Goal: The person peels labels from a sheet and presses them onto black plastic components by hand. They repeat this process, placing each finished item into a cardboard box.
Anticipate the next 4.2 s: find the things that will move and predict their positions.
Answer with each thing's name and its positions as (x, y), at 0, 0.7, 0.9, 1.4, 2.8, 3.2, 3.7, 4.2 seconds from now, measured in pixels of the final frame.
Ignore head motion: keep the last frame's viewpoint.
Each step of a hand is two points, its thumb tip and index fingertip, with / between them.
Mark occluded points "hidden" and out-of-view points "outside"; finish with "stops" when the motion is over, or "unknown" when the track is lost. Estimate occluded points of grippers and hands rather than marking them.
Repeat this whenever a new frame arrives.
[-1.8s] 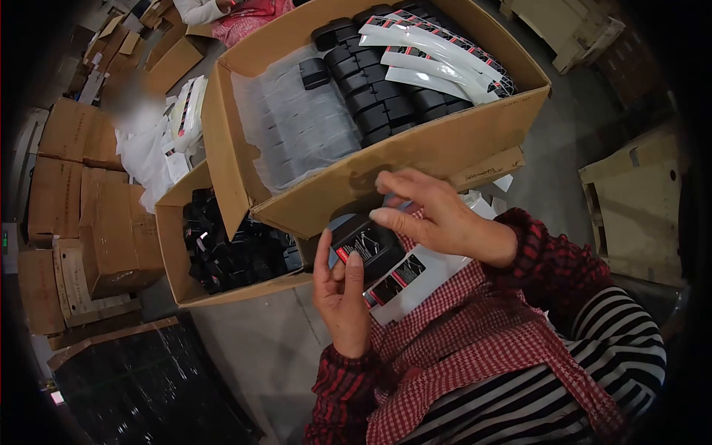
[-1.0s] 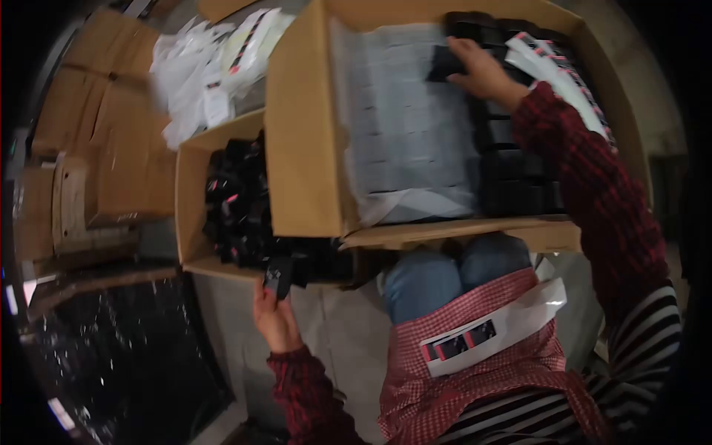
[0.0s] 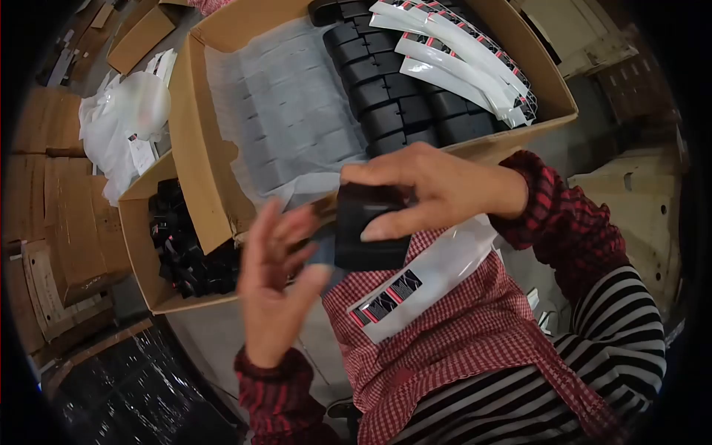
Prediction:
black plastic component: (370, 228) (413, 347) (428, 340) (466, 357) (454, 383) (470, 415) (456, 419) (454, 414)
white label backing strip: (423, 278) (435, 293) (443, 302) (467, 287) (454, 289) (448, 292) stops
black and red label: (404, 286) (417, 289) (427, 299) (441, 322) hidden (424, 348) (405, 345) (404, 343)
left hand: (315, 257)/(278, 201) (413, 320)/(399, 300) (430, 329)/(421, 310) (453, 339)/(449, 326) (426, 341)/(414, 330) (446, 367)/(381, 331) (450, 377)/(381, 328) (445, 374)/(370, 325)
right hand: (376, 238)/(344, 184) (440, 298)/(437, 283) (454, 319)/(452, 307) (476, 343)/(485, 332) (499, 348)/(500, 346) (475, 361)/(474, 349) (449, 369)/(445, 358) (446, 364)/(441, 355)

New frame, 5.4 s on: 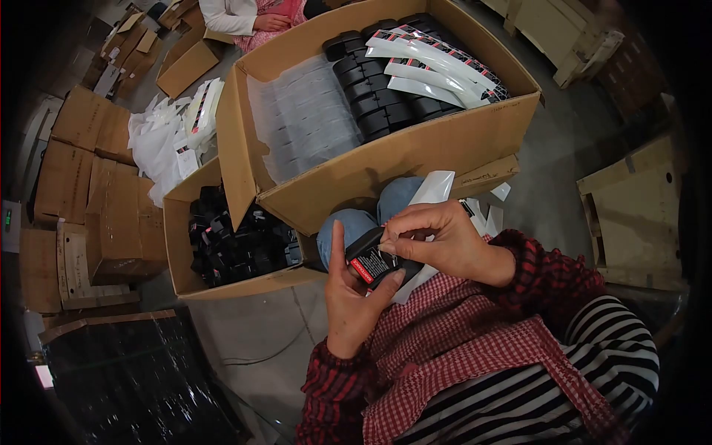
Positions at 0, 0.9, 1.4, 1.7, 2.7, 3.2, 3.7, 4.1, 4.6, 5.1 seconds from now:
black plastic component: (380, 258) (379, 256) (374, 254) (373, 253) (362, 263) (240, 260) hidden hidden hidden hidden
black plastic component: hidden hidden hidden hidden hidden (371, 139) (362, 140) (336, 115) (356, 171) (374, 271)
black and red label: (373, 264) (372, 263) (371, 264) (370, 262) (345, 257) hidden hidden hidden hidden hidden
left hand: (400, 274)/(339, 223) (400, 273)/(345, 221) (398, 273)/(347, 222) (394, 271)/(354, 224) (356, 252)/(346, 234) (227, 265)/(227, 262) (262, 241)/(258, 240) (263, 222)/(263, 217) (306, 194)/(353, 185) (388, 280)/(377, 247)
right hand: (392, 250)/(387, 242) (390, 249)/(388, 240) (389, 255)/(388, 242) (389, 253)/(384, 237) (361, 242)/(357, 234) (344, 102)/(344, 101) (380, 154)/(359, 146) (370, 134)/(343, 121) (391, 178)/(379, 174) (386, 287)/(355, 252)

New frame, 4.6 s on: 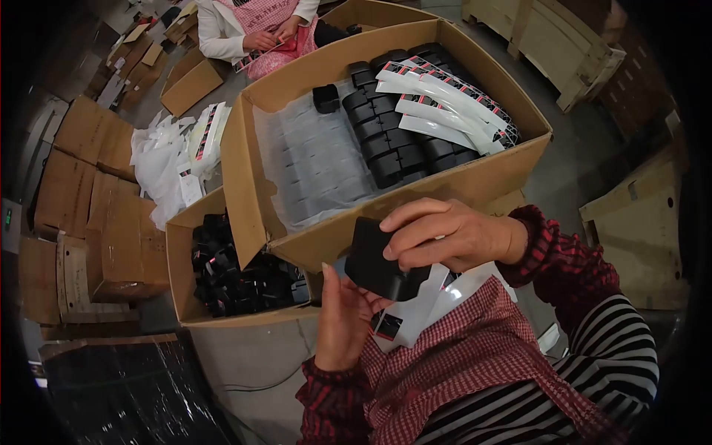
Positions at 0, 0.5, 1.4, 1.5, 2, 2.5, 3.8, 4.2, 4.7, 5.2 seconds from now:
black plastic component: (385, 260) (399, 351) (370, 336) (392, 347) (472, 315) (479, 313) (506, 321) (529, 300) (472, 326) (467, 328)
white label backing strip: (415, 308) (415, 308) (439, 316) (440, 317) (486, 315) (495, 317) (562, 315) (574, 341) hidden hidden
black and red label: (388, 326) (391, 325) (397, 321) (401, 324) (459, 305) (463, 300) hidden (540, 293) (448, 310) (443, 312)
left hand: (327, 265)/(373, 253) (406, 346)/(396, 316) (371, 334)/(366, 311) (400, 333)/(394, 311) (471, 310)/(474, 299) (480, 318)/(478, 309) (505, 285)/(512, 287) (528, 299)/(523, 294) (461, 335)/(414, 290) (458, 335)/(409, 288)
right hand: (413, 253)/(404, 254) (405, 354)/(376, 323) (439, 316)/(428, 302) (445, 321)/(436, 306) (484, 330)/(493, 295) (499, 321)/(488, 306) (544, 313)/(547, 311) (551, 304)/(559, 292) (476, 314)/(472, 295) (470, 315)/(469, 298)

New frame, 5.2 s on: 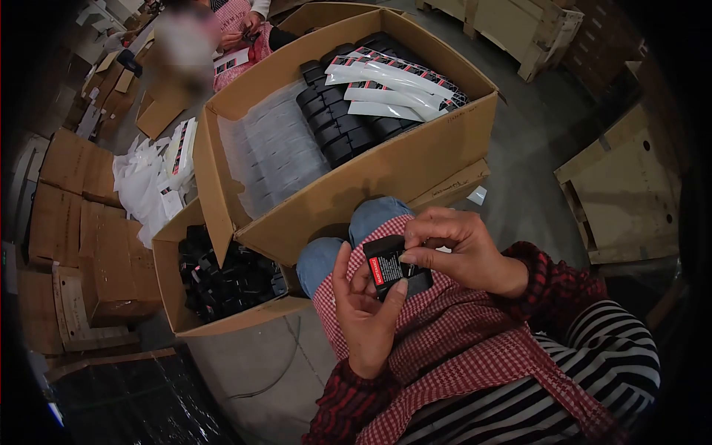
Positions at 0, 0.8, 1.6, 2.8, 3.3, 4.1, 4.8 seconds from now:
left hand: (404, 285)/(346, 243) (408, 284)/(356, 242) (408, 283)/(357, 246) (398, 286)/(356, 253) (398, 285)/(362, 248) (386, 276)/(349, 242) (396, 281)/(355, 244)
right hand: (408, 260)/(403, 242) (411, 261)/(409, 244) (412, 264)/(410, 249) (403, 259)/(402, 246) (410, 283)/(402, 279) (411, 252)/(406, 246) (396, 256)/(395, 247)

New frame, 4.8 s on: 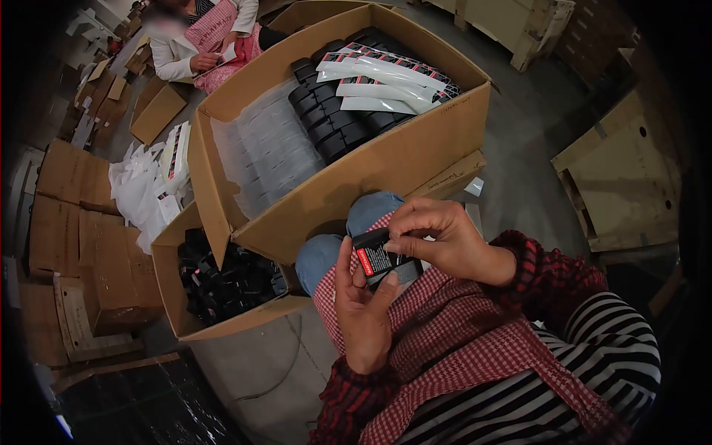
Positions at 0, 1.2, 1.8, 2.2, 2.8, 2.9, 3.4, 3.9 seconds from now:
black plastic component: (385, 257) (388, 257) (386, 252) (384, 254) (366, 246) (358, 247) (368, 269) (368, 267)
black and red label: (378, 258) (381, 256) (381, 256) (380, 259) (385, 245) (405, 238) (364, 278) (361, 272)
left hand: (394, 276)/(351, 240) (395, 275)/(352, 239) (398, 274)/(351, 240) (396, 278)/(347, 244) (382, 273)/(330, 242) (378, 271)/(326, 238) (372, 289)/(318, 255) (376, 287)/(324, 254)
right hand: (393, 251)/(392, 242) (395, 248)/(391, 238) (397, 248)/(395, 239) (395, 246)/(393, 237) (413, 244)/(408, 240) (420, 261)/(414, 263) (381, 266)/(378, 257) (378, 261)/(374, 254)

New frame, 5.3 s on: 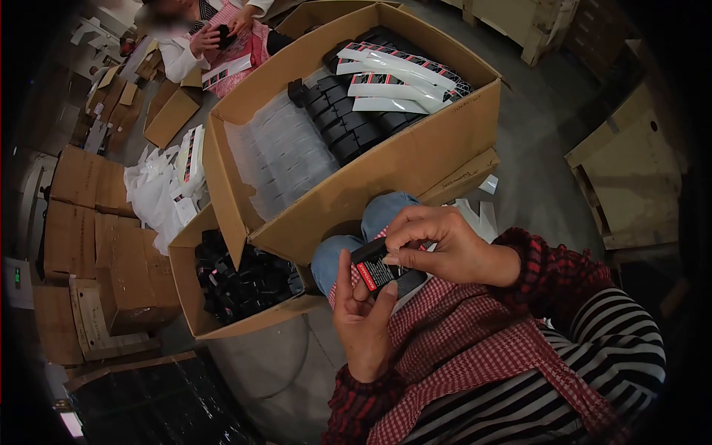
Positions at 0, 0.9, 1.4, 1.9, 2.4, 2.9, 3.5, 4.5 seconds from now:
black plastic component: (386, 267) (384, 264) (380, 265) (372, 283) (374, 280) (389, 248) (377, 244) (374, 244)
black and red label: (378, 271) (378, 270) (373, 266) (358, 286) (364, 273) (371, 259) stops
left hand: (390, 286)/(346, 252) (384, 281)/(349, 252) (372, 277)/(342, 252) (376, 281)/(356, 253) (373, 274)/(365, 258) (382, 263)/(372, 242) (394, 273)/(340, 231) (388, 270)/(344, 237)

